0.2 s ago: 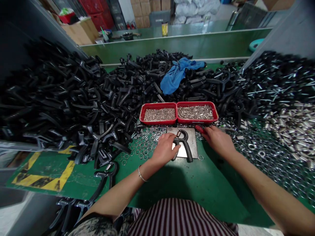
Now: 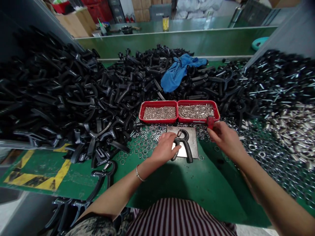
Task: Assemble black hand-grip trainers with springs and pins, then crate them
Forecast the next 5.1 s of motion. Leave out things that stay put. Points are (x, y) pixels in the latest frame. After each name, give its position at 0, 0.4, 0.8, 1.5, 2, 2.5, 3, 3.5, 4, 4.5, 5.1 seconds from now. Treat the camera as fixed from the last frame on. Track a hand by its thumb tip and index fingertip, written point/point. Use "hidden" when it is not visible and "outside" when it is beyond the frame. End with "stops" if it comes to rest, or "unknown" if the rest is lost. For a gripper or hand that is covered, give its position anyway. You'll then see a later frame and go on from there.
red-handled screwdriver: (211, 125) (193, 126) (192, 126) (193, 125) (193, 131) (197, 127) (192, 129) (185, 132) (191, 127) (188, 130) (188, 129)
right hand: (205, 131)/(208, 128) (189, 129)/(191, 130) (190, 129)/(191, 130) (193, 125)/(193, 126) (190, 135)/(191, 134) (191, 130)/(188, 133) (188, 132)/(189, 132) (184, 135)/(185, 134) (192, 127)/(192, 128) (185, 134)/(186, 134) (185, 132)/(187, 132)

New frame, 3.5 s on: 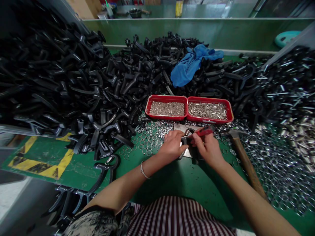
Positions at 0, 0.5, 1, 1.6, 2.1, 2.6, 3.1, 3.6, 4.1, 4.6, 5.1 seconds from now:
red-handled screwdriver: (201, 134) (208, 127) (204, 131) (203, 129) (208, 130) (199, 130) (213, 128) (211, 132) (208, 132) (200, 125) (207, 135)
left hand: (188, 146)/(186, 136) (188, 146)/(186, 137) (188, 147)/(186, 137) (187, 147)/(187, 137) (187, 147)/(186, 137) (188, 147)/(187, 137) (191, 142)/(185, 137) (187, 140)/(185, 134) (188, 147)/(185, 138) (188, 147)/(185, 138) (190, 156)/(180, 144)
right hand: (194, 135)/(195, 134) (204, 128)/(203, 128) (196, 135)/(197, 134) (197, 132)/(198, 132) (202, 131)/(202, 132) (192, 134)/(195, 134) (210, 127)/(207, 127) (206, 132)/(205, 132) (201, 134)/(201, 133) (193, 131)/(196, 131) (200, 136)/(201, 135)

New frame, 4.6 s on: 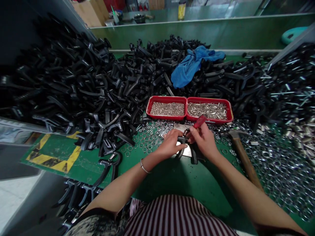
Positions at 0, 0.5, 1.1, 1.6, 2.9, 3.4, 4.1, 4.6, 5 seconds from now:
red-handled screwdriver: (197, 125) (204, 134) (202, 143) (206, 140) (204, 131) (190, 126) (214, 137) (219, 134) (210, 137)
left hand: (187, 146)/(184, 137) (188, 155)/(179, 143) (183, 156)/(181, 144) (182, 155)/(181, 143) (182, 155)/(180, 143) (182, 154)/(181, 143) (187, 150)/(179, 146) (184, 134)/(182, 137) (188, 149)/(184, 138)
right hand: (191, 130)/(194, 130) (197, 135)/(198, 134) (194, 144)/(193, 141) (198, 140)/(197, 139) (196, 131)/(196, 133) (184, 131)/(187, 133) (208, 140)/(213, 144) (211, 135)/(208, 132) (203, 136)/(201, 135)

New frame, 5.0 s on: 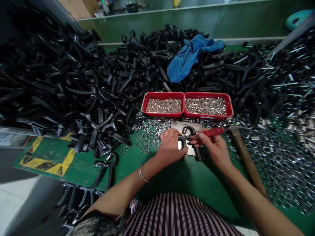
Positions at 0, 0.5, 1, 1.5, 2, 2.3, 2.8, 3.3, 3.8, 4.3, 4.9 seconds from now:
red-handled screwdriver: (208, 134) (205, 130) (196, 126) (202, 127) (192, 133) (195, 128) (217, 141) (218, 147) stops
left hand: (186, 147)/(182, 136) (182, 146)/(181, 135) (183, 146)/(181, 134) (183, 147)/(181, 135) (183, 147)/(181, 135) (184, 145)/(182, 136) (186, 141)/(179, 135) (182, 136)/(181, 135) (187, 139)/(185, 138) (187, 138)/(185, 136) (183, 136)/(179, 137)
right hand: (201, 134)/(199, 132) (198, 130)/(196, 130) (187, 130)/(189, 132) (198, 126)/(196, 127) (186, 135)/(187, 136) (182, 134)/(182, 137) (212, 143)/(218, 149) (190, 143)/(188, 137) stops

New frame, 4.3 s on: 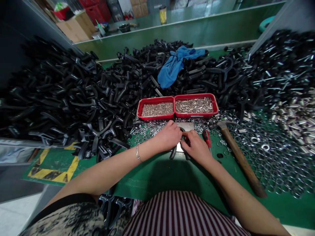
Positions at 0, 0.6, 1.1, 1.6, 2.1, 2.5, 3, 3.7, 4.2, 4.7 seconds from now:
wooden-handled claw hammer: (239, 155) (239, 155) (239, 155) (239, 155) (239, 155) (239, 155) (239, 155) (239, 155) (212, 153) (205, 150)
left hand: (179, 136)/(178, 135) (175, 135)/(173, 136) (150, 110)/(151, 111) (150, 107)/(151, 108) (150, 108)/(150, 108) (163, 124)/(162, 124) (175, 136)/(174, 137) (177, 139)/(176, 139) (156, 111)/(156, 113) (154, 107)/(155, 107)
right hand: (183, 141)/(182, 136) (182, 140)/(181, 134) (173, 115)/(173, 116) (164, 110)/(165, 110) (174, 121)/(176, 121) (177, 138)/(178, 139) (179, 141)/(177, 139) (230, 145)/(230, 139) (208, 153)/(209, 161) (195, 143)/(196, 147)

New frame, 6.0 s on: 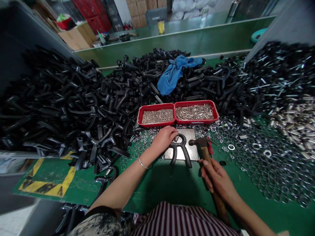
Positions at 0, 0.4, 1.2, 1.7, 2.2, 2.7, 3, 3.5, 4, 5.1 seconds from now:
black hand-grip trainer: (179, 147) (179, 147) (179, 147) (179, 147) (180, 148) (182, 147) (183, 148) (181, 146) (114, 176) hidden
wooden-handled claw hammer: (212, 176) (211, 175) (210, 175) (210, 175) (212, 175) (212, 149) (206, 146) (207, 154) (212, 177) (206, 179)
left hand: (177, 133)/(179, 134) (177, 132)/(178, 134) (178, 133)/(177, 135) (178, 132)/(178, 134) (179, 136)/(177, 137) (179, 155)/(180, 149) (179, 154)/(180, 150) (180, 156)/(173, 152) (110, 186)/(109, 183) (101, 147)/(103, 139)
right hand: (204, 162)/(201, 162) (204, 162)/(201, 162) (204, 162)/(200, 163) (204, 162)/(200, 163) (206, 162)/(201, 162) (198, 142)/(201, 148) (194, 140)/(198, 146) (200, 156)/(201, 156) (204, 184)/(201, 174) (236, 136)/(238, 135)

